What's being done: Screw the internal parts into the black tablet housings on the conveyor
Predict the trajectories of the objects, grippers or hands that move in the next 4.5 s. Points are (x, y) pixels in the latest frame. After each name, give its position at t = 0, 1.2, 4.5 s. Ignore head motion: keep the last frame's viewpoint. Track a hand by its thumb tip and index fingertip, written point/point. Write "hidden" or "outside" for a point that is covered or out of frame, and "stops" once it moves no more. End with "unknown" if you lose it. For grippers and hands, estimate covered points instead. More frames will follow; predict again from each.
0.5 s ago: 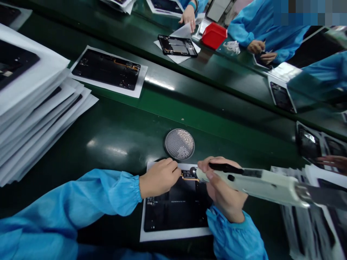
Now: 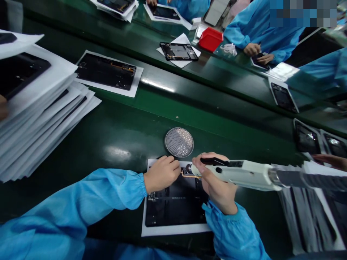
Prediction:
white electric screwdriver: (239, 174) (224, 174) (246, 170)
left hand: (179, 170)/(175, 172) (178, 177)/(174, 177) (173, 171)/(173, 169)
right hand: (199, 166)/(205, 157) (189, 165)/(193, 163) (206, 159)/(211, 153)

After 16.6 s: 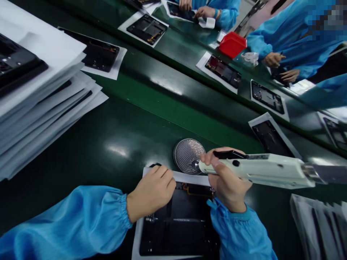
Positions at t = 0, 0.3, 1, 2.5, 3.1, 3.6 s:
white electric screwdriver: (258, 170) (253, 169) (294, 220) (255, 205) (268, 183) (255, 178)
left hand: (170, 181)/(169, 184) (170, 181)/(169, 185) (180, 183)/(176, 186) (182, 192)/(177, 191) (183, 193)/(183, 188) (184, 195)/(184, 189)
right hand: (212, 160)/(219, 152) (211, 160)/(216, 153) (232, 192)/(243, 183) (204, 185)/(210, 183) (219, 167)/(228, 159) (210, 165)/(217, 158)

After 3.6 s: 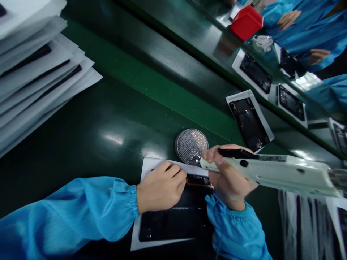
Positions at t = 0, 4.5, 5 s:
white electric screwdriver: (268, 172) outside outside
black tablet housing with white sheet: hidden (315, 86) (116, 227)
right hand: (215, 157)/(225, 150) outside outside

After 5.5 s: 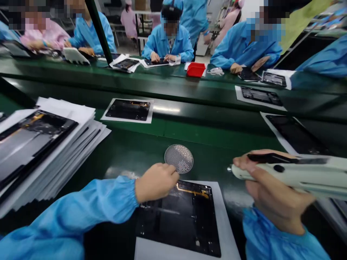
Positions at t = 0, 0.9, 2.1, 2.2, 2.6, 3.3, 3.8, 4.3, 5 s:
white electric screwdriver: (293, 175) (214, 147) (215, 182) (214, 183) (211, 182) (208, 183) (215, 175) (216, 151) (215, 151)
black tablet housing with white sheet: (179, 217) (181, 230) stops
left hand: (171, 181)/(172, 183) (166, 194)/(167, 194) (177, 190)/(175, 192) (177, 191)/(174, 194) (177, 202)/(175, 200) (178, 204)/(177, 198) (177, 206)/(180, 192) stops
right hand: (243, 160)/(254, 155) (190, 150)/(194, 144) (186, 182)/(187, 171) (186, 182)/(186, 171) (184, 182)/(183, 172) (181, 184)/(181, 174) (192, 173)/(193, 163) (192, 152)/(196, 146) (193, 152)/(198, 145)

